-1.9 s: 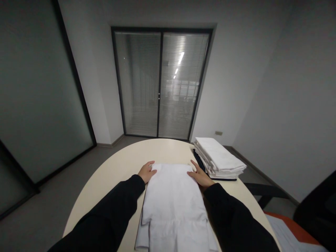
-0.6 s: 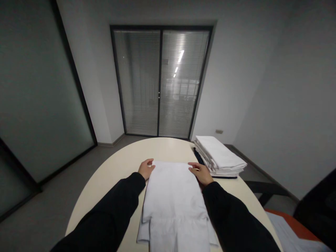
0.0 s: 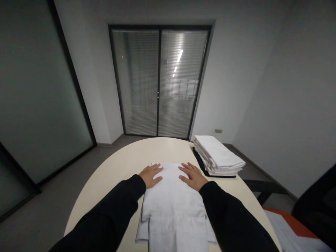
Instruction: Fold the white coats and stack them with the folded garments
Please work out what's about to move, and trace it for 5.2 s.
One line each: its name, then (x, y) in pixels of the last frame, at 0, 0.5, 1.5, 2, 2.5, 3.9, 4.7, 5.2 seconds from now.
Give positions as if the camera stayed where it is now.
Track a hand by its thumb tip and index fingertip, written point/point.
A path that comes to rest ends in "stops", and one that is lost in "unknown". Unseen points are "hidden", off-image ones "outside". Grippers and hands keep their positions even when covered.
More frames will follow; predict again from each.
white coat: (172, 197) (171, 198) (172, 201) (171, 202) (171, 200) (172, 190) (171, 179) (172, 177)
left hand: (161, 178)/(164, 170) (167, 183)/(171, 169) (166, 181)/(170, 171) (165, 183)/(169, 174) (164, 184)/(169, 176) (154, 175)/(157, 173) (161, 200)/(166, 184) (152, 190)/(162, 184)
right hand: (180, 178)/(179, 168) (173, 180)/(171, 168) (177, 176)/(179, 166) (175, 182)/(174, 170) (175, 182)/(175, 169) (183, 177)/(183, 169) (184, 177)/(182, 173) (190, 193)/(182, 184)

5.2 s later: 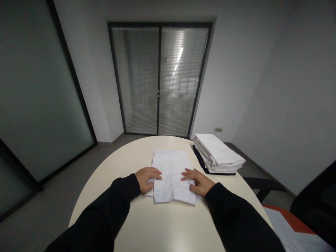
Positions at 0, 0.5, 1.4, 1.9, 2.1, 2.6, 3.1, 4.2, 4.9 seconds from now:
left hand: (152, 185)/(163, 180) (155, 183)/(161, 181) (156, 163)/(158, 165) (160, 172)/(156, 161) (159, 172)/(155, 161) (155, 172)/(158, 169) (163, 179)/(164, 169) (165, 191)/(166, 184) (165, 193)/(164, 191)
right hand: (190, 189)/(182, 180) (193, 189)/(185, 182) (193, 167)/(189, 168) (189, 175)/(189, 168) (190, 176)/(189, 165) (194, 175)/(192, 173) (184, 182)/(183, 170) (180, 185)/(177, 180) (178, 197)/(173, 189)

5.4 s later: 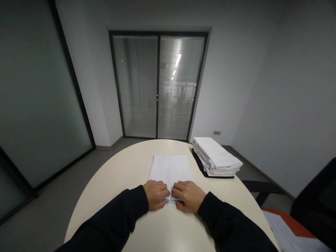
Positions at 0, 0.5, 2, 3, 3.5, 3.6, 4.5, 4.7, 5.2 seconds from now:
white coat: (171, 178) (172, 178) (172, 189) (173, 196) (173, 197) (173, 197) (172, 200) stops
left hand: (167, 201)/(167, 196) (166, 194)/(166, 191) (154, 172)/(155, 166) (148, 168)/(153, 161) (150, 164)/(154, 162) (151, 163)/(154, 161) (153, 166)/(157, 164) (150, 166)/(156, 164) (150, 169)/(157, 168)
right hand: (178, 201)/(176, 198) (175, 202)/(174, 193) (177, 213)/(176, 212) (192, 170)/(188, 162) (189, 167)/(186, 164) (190, 167)/(186, 165) (187, 171)/(183, 167) (189, 171)/(184, 170) (185, 174)/(183, 169)

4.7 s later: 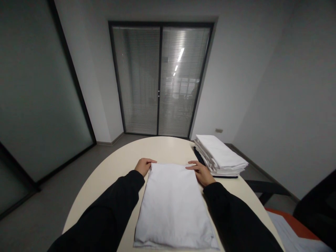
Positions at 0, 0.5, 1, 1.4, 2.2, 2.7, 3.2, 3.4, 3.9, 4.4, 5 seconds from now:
left hand: (150, 164)/(156, 162) (150, 167)/(157, 166) (150, 169)/(155, 171) (150, 168)/(152, 169) (152, 164)/(156, 162) (151, 165)/(154, 165) (156, 164)/(154, 160) (155, 164)/(154, 162) (154, 172)/(156, 167) (169, 183)/(169, 169) (167, 194)/(169, 171)
right hand: (192, 170)/(186, 169) (187, 174)/(185, 169) (188, 172)/(185, 168) (190, 167)/(190, 164) (189, 171)/(187, 165) (188, 171)/(186, 165) (189, 169)/(188, 164) (189, 169)/(187, 164) (190, 170)/(188, 165) (176, 179)/(174, 168) (178, 186)/(177, 171)

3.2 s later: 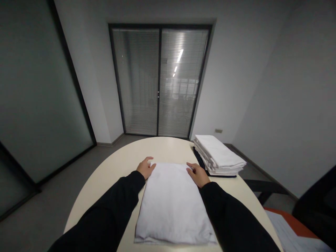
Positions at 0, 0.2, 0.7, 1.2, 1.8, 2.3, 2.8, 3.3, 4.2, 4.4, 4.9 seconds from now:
white coat: (172, 199) (172, 199) (172, 200) (172, 200) (172, 199) (172, 196) (172, 200) (172, 201) (173, 195) (171, 192) (171, 182)
left hand: (155, 164)/(153, 160) (154, 164)/(153, 161) (154, 171)/(155, 167) (168, 182)/(168, 169) (166, 193)/(168, 171) (166, 205)/(172, 179) (169, 202)/(174, 182) (168, 185)/(167, 169) (165, 185)/(169, 173) (163, 180)/(166, 169) (165, 186)/(167, 173)
right hand: (188, 168)/(186, 164) (188, 169)/(186, 164) (189, 169)/(186, 165) (175, 178)/(174, 168) (177, 184)/(176, 170) (177, 193)/(176, 172) (178, 177)/(178, 169) (179, 176)/(180, 167) (175, 189)/(174, 171) (177, 192)/(175, 173) (176, 198)/(174, 177)

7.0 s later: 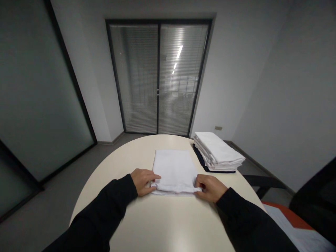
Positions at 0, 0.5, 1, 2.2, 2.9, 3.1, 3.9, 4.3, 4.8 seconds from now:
left hand: (155, 188)/(159, 181) (155, 186)/(156, 186) (159, 188)/(159, 186) (171, 187)/(167, 187) (166, 187)/(167, 185) (166, 184)/(166, 185) (158, 195)/(167, 193) (166, 190)/(170, 189) (165, 195)/(172, 185)
right hand: (199, 192)/(201, 191) (197, 190)/(200, 189) (201, 190)/(196, 186) (183, 188)/(181, 187) (186, 187)/(180, 184) (187, 187)/(180, 184) (199, 197)/(189, 192) (185, 187)/(181, 182) (184, 201)/(177, 183)

